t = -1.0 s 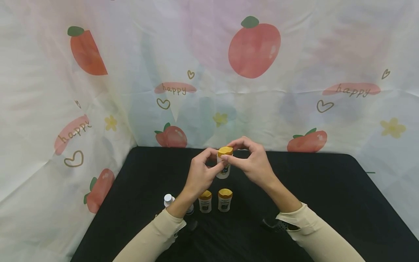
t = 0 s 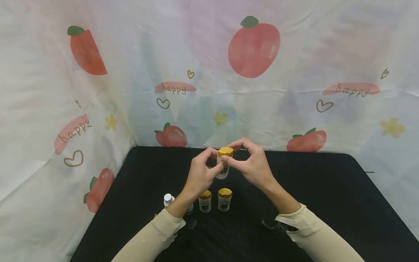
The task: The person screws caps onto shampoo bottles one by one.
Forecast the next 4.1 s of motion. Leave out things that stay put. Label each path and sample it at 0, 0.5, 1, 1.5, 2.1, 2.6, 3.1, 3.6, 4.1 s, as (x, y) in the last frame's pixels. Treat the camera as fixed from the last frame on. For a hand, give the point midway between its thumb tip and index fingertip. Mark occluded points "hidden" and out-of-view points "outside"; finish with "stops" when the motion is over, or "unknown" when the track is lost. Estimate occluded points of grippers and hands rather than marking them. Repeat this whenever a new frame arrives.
small white shampoo bottle: (223, 168) (224, 168) (229, 170) (234, 174) (242, 183) (243, 189) (244, 195) (243, 200) (242, 201)
gold bottle cap: (226, 151) (226, 151) (230, 154) (236, 158) (243, 169) (246, 176) (246, 182) (245, 187) (244, 189)
left hand: (233, 159) (234, 159) (237, 159) (242, 165) (250, 175) (252, 181) (252, 187) (249, 192) (250, 194)
right hand: (233, 153) (233, 152) (236, 155) (243, 159) (250, 170) (253, 177) (253, 183) (252, 187) (252, 189)

